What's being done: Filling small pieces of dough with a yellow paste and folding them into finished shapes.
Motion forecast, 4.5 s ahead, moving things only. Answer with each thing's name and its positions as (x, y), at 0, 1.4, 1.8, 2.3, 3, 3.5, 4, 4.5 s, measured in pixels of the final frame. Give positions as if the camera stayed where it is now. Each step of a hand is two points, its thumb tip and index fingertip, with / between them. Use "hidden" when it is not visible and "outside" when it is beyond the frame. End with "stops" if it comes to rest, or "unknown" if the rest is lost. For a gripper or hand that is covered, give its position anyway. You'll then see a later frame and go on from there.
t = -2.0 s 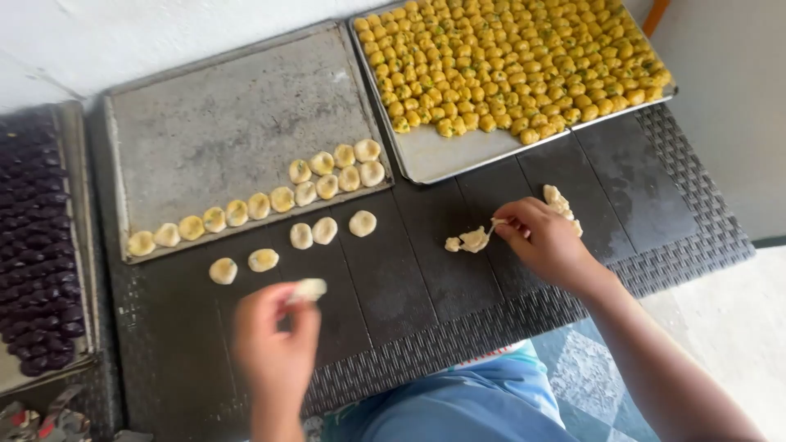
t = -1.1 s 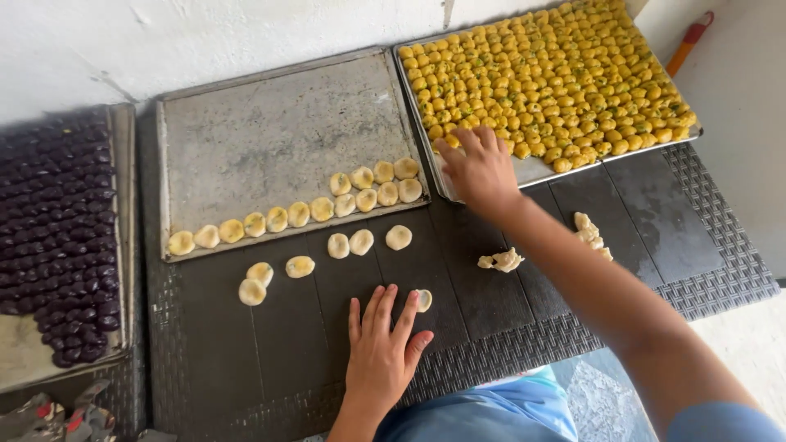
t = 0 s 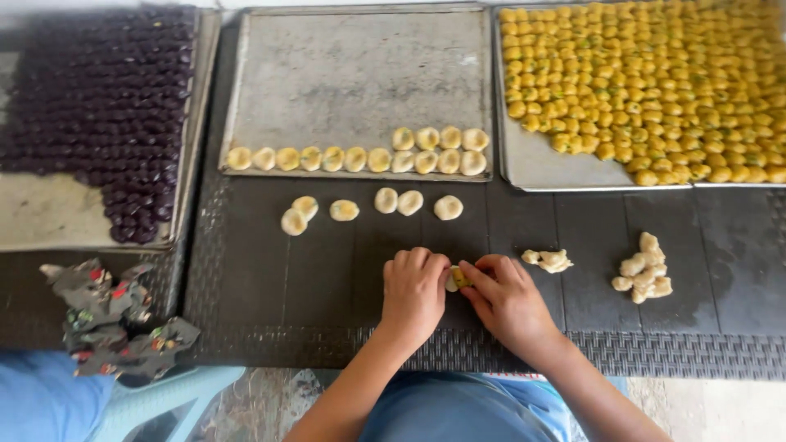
small white dough piece: (453, 279) (474, 268) (459, 272) (464, 278) (470, 286) (344, 233) (277, 209) (277, 209)
small white dough piece: hidden hidden hidden hidden hidden hidden (511, 267) (467, 283)
left hand: (446, 272)/(444, 271) (484, 269)/(475, 251) (463, 278)/(459, 275) (464, 286)/(471, 269) (452, 277)/(456, 263) (341, 247)/(331, 234) (433, 270)/(444, 260) (468, 313)/(462, 272)
right hand: (467, 286)/(463, 265) (472, 268)/(468, 261) (462, 281)/(460, 267) (471, 285)/(470, 270) (465, 278)/(465, 254) (554, 276)/(557, 259) (506, 275)/(499, 262) (466, 310)/(466, 271)

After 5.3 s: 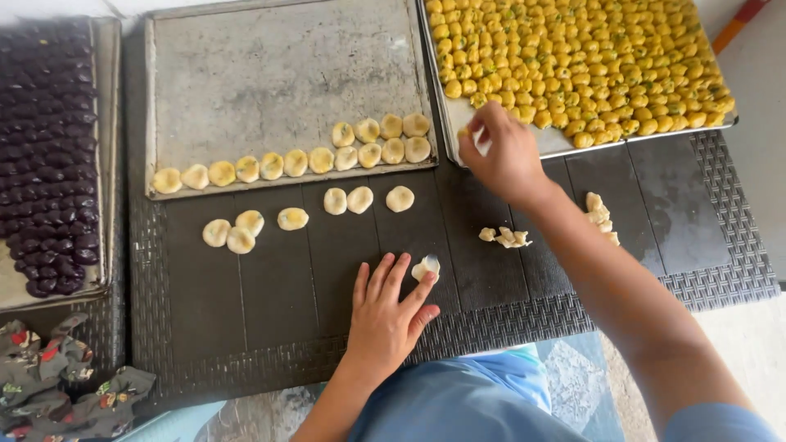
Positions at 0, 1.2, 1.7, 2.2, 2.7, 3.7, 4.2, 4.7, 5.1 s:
small white dough piece: (426, 269) (435, 280) (421, 270) (422, 268) (422, 267) (442, 204) stops
small white dough piece: hidden hidden hidden hidden hidden hidden hidden (467, 268) (463, 286)
yellow paste ball: (467, 135) (436, 291) (424, 271) hidden hidden hidden hidden hidden hidden
left hand: (437, 307)/(434, 275) (431, 289)/(428, 270) (420, 266)/(412, 253) (419, 261)/(414, 258) (419, 283)/(407, 251) (400, 294)/(393, 272) (408, 296)/(399, 270) (478, 291)/(460, 248) (454, 299)/(459, 287)
right hand: (466, 133)/(476, 133) (435, 285)/(431, 270) (420, 286)/(413, 260) (431, 262)/(417, 251) (420, 274)/(420, 241) (467, 217)/(461, 212) (504, 241)/(505, 239) (464, 283)/(461, 255) (448, 296)/(445, 279)

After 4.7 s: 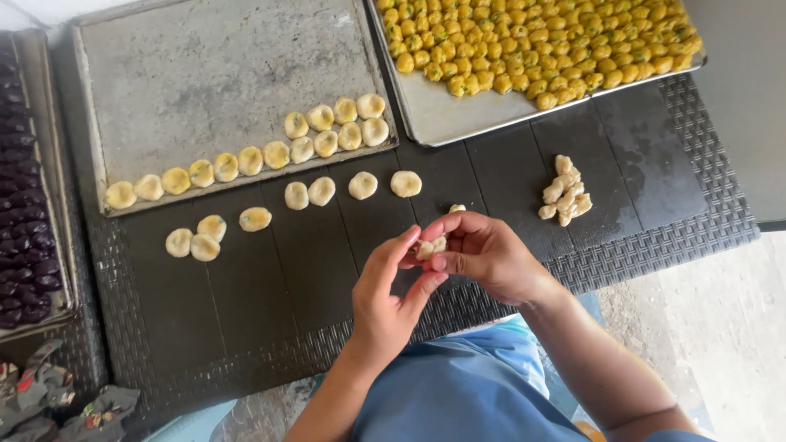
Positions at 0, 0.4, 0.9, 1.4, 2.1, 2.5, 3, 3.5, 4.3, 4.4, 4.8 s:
small white dough piece: (457, 209) (457, 209) (457, 209) (457, 209) (457, 209) (477, 207) (505, 205) (441, 226) (391, 258) stops
small white dough piece: hidden (421, 246) (421, 246) (427, 243) (424, 250) (392, 245) (356, 239) stops
small white dough piece: (430, 248) (431, 266) (460, 264) (486, 262) (450, 253) (474, 247) (480, 246) (391, 213) stops
left hand: (441, 271)/(415, 229) (421, 281)/(423, 268) (437, 304)/(438, 298) (425, 246)/(427, 235) (423, 259)/(425, 252) (421, 245)/(421, 235) (482, 253)/(484, 228) (379, 251)/(395, 234) (402, 288)/(387, 251) (397, 284)/(386, 254) (394, 283)/(386, 257)
right hand: (427, 263)/(422, 235) (414, 278)/(411, 260) (437, 308)/(433, 296) (472, 268)/(461, 259) (461, 255)/(457, 252) (458, 204)/(454, 196) (507, 213)/(505, 199) (438, 237)/(431, 218) (402, 296)/(394, 257) (401, 288)/(396, 249) (414, 83)/(418, 53)

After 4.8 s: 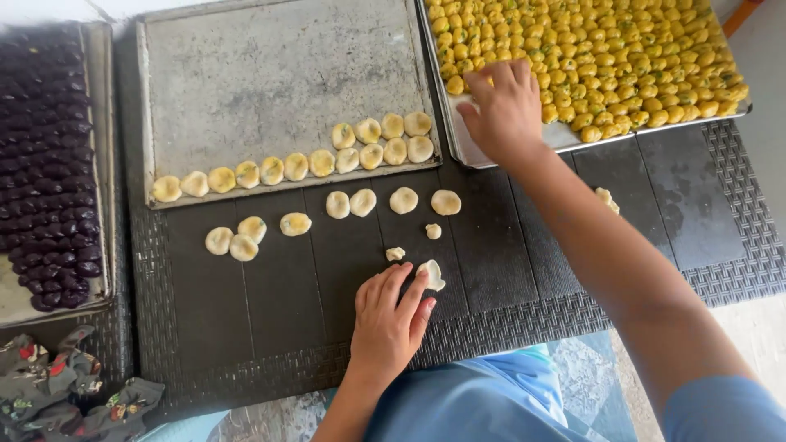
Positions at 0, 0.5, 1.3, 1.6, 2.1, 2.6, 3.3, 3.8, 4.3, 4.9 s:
small white dough piece: (431, 275) (427, 272) (423, 286) (437, 298) (436, 268) (436, 276) (430, 275) (428, 284) (481, 199) (481, 199)
small white dough piece: (395, 254) (395, 254) (395, 254) (395, 254) (395, 254) (395, 254) (395, 254) (399, 254) (420, 276) (429, 279)
yellow paste ball: hidden (451, 154) (441, 264) (437, 308) hidden hidden hidden hidden hidden hidden
left hand: (430, 300)/(424, 273) (440, 312)/(436, 282) (419, 294)/(419, 277) (428, 307)/(424, 286) (447, 287)/(435, 263) (433, 275)/(437, 275) (438, 289)/(420, 259) (396, 263)/(403, 250) (431, 284)/(416, 273) (439, 318)/(434, 278)
right hand: (462, 106)/(469, 78) (455, 154)/(460, 155) (421, 292)/(424, 278) (435, 304)/(429, 283) (449, 269)/(440, 268) (448, 272)/(433, 262) (428, 282)/(437, 248) (430, 289)/(432, 270) (431, 270)/(433, 253) (470, 191)/(464, 180)

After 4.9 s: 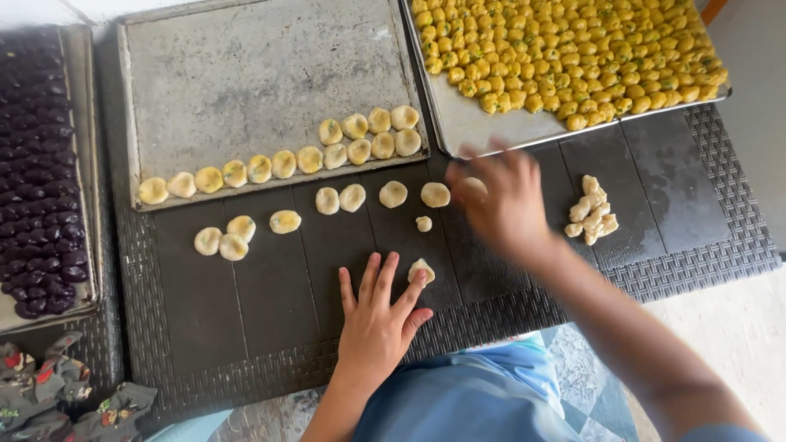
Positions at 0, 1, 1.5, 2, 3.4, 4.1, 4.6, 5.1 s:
small white dough piece: (421, 273) (415, 278) (412, 280) (432, 276) (429, 273) (432, 276) (324, 236) (314, 237)
small white dough piece: (424, 223) (424, 223) (424, 223) (424, 223) (424, 223) (424, 223) (420, 225) (417, 272)
left hand: (432, 311)/(426, 271) (417, 271)/(415, 266) (414, 285)/(409, 267) (427, 290)/(414, 259) (431, 288)/(414, 269) (427, 276)/(418, 264) (345, 255)/(330, 247) (413, 287)/(412, 258)
right hand: (459, 184)/(453, 173) (423, 282)/(419, 261) (417, 281)/(411, 271) (432, 275)/(432, 265) (424, 279)/(431, 247) (526, 211)/(529, 210) (409, 240)/(424, 216) (418, 303)/(420, 277)

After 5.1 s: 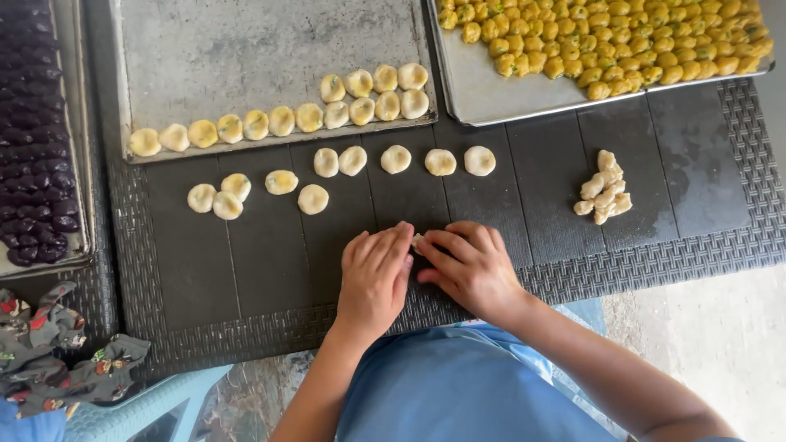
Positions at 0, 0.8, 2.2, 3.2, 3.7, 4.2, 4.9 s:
small white dough piece: (418, 242) (424, 245) (425, 246) (427, 256) (427, 237) (413, 243) (420, 245)
yellow paste ball: hidden (508, 66) hidden (428, 260) hidden hidden hidden
left hand: (412, 257)/(413, 227) (446, 291)/(434, 243) (418, 267)/(412, 238) (420, 257)/(427, 244) (432, 248)/(420, 232) (419, 257)/(416, 252) (423, 255)/(401, 238)
right hand: (416, 274)/(420, 247) (481, 74)/(527, 61) (501, 178)/(481, 162) (428, 264)/(433, 249) (430, 238)/(426, 230) (424, 240)/(417, 231) (410, 250)/(416, 210)

